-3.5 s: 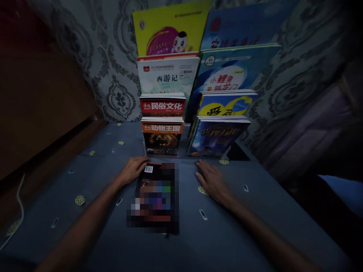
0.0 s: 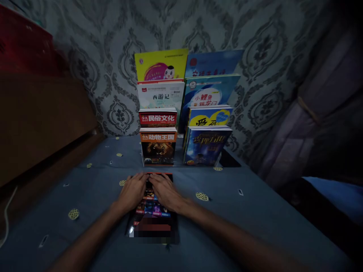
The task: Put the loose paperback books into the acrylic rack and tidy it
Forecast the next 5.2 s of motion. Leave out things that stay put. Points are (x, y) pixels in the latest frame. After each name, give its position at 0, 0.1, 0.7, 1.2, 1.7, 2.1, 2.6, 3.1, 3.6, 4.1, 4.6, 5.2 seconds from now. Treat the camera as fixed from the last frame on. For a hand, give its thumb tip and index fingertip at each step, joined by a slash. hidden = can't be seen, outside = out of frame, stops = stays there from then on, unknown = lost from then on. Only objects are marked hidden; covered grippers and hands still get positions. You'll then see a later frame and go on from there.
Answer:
left hand: (143, 182)/(149, 177) (143, 182)/(149, 177) (144, 182)/(150, 177) (156, 183)/(160, 177) (165, 183)/(172, 177) (165, 185)/(174, 181) (163, 189)/(175, 187) (164, 190)/(173, 185) (165, 187)/(174, 183) (165, 190)/(176, 188) (164, 194)/(177, 194) (164, 198)/(176, 200)
right hand: (152, 187)/(145, 180) (154, 187)/(146, 180) (171, 183)/(164, 177) (174, 177)/(166, 169) (176, 173)/(169, 167) (176, 174)/(168, 168) (175, 179)/(166, 175) (179, 188)/(169, 179) (180, 189)/(169, 179) (179, 190)/(169, 181) (179, 191)/(168, 184) (179, 192)/(169, 190)

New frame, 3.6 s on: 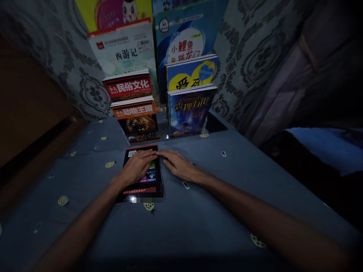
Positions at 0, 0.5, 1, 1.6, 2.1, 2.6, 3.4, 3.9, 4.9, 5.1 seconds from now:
left hand: (150, 161)/(159, 157) (150, 165)/(161, 161) (148, 169)/(161, 166) (149, 172)/(161, 172) (151, 178)/(163, 178) (152, 189)/(165, 187) (148, 212)/(162, 203) (117, 214)/(131, 204) (107, 214)/(122, 201) (108, 214)/(121, 200)
right hand: (164, 161)/(153, 153) (165, 162)/(154, 156) (164, 163)/(154, 158) (165, 164)/(154, 164) (165, 163)/(155, 165) (165, 163)/(155, 165) (166, 163)/(153, 166) (166, 164)/(154, 165) (118, 193)/(110, 185) (121, 180)/(114, 173)

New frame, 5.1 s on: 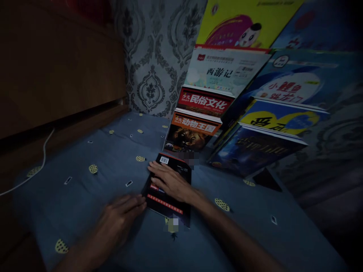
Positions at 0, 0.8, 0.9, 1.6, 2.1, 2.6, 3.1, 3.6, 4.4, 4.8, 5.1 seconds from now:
black and red paperback book (名胜典故): (169, 187) (169, 187) (169, 187) (172, 194) (171, 197) (172, 198) (174, 197) (174, 196) (165, 201) (162, 202) (168, 194)
left hand: (135, 210)/(153, 204) (134, 209)/(150, 207) (134, 210)/(149, 208) (134, 209)/(149, 209) (159, 196)/(157, 189) (188, 221)/(186, 200) (192, 218)/(188, 205) (192, 215)/(187, 205) (171, 256)/(188, 220) (160, 252)/(185, 235) (183, 244)/(190, 230)
right hand: (151, 180)/(145, 168) (156, 170)/(157, 157) (157, 171)/(158, 157) (192, 183)/(186, 171) (210, 187)/(199, 179) (219, 196)/(205, 190) (219, 196)/(212, 206) (221, 197)/(210, 201) (205, 203)/(193, 191) (205, 203)/(193, 190) (204, 204)/(191, 193)

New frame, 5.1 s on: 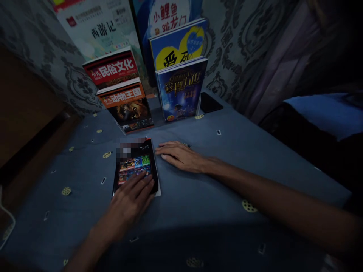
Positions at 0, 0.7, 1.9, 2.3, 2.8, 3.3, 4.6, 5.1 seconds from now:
left hand: (151, 194)/(156, 182) (149, 189)/(157, 181) (141, 151)/(144, 143) (138, 150)/(143, 144) (136, 151)/(140, 146) (125, 150)/(128, 153) (146, 170)/(156, 165) (149, 193)/(161, 184)
right hand: (162, 157)/(153, 155) (160, 167)/(152, 163) (158, 169)/(150, 165) (142, 158)/(137, 153) (143, 154)/(136, 149) (147, 153)/(143, 146) (146, 150)/(140, 142) (147, 152)/(140, 143)

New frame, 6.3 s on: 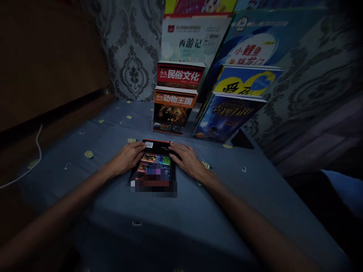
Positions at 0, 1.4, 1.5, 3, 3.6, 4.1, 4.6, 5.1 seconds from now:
black and red paperback book (名胜典故): (154, 165) (158, 179) (159, 184) (174, 135) (173, 136) stops
left hand: (144, 152)/(147, 147) (146, 222)/(150, 191) (144, 224)/(150, 195) (155, 119)/(166, 122) (167, 137)/(164, 129) (168, 138)/(163, 131) (151, 127)/(159, 132) (150, 124)/(161, 130)
right hand: (170, 154)/(166, 149) (171, 181)/(163, 169) (171, 189)/(164, 173) (189, 141)/(183, 138) (183, 150)/(181, 144) (181, 151)/(181, 144) (188, 147)/(180, 144) (189, 145)/(181, 151)

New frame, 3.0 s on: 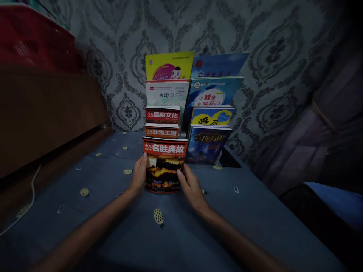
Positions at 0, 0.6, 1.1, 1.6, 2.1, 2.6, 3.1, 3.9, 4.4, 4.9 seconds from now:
black and red paperback book (名胜典故): (164, 165) (164, 166) (164, 166) (164, 166) (163, 168) (163, 168) (164, 173) (165, 172) (164, 174) (163, 132)
left hand: (146, 153)/(156, 154) (158, 168)/(155, 160) (159, 169)/(155, 161) (144, 159)/(152, 162) (143, 157)/(154, 160) (152, 161)/(154, 161) (155, 162)/(157, 165) (157, 163)/(157, 165) (154, 167)/(154, 166) (151, 130)/(149, 126)
right hand: (177, 170)/(173, 167) (174, 178)/(172, 172) (173, 180)/(172, 172) (178, 175)/(172, 172) (178, 173)/(172, 179) (178, 172)/(178, 184) (180, 177)/(176, 187) (185, 170)/(178, 182) (179, 174)/(174, 176) (178, 134)/(175, 134)

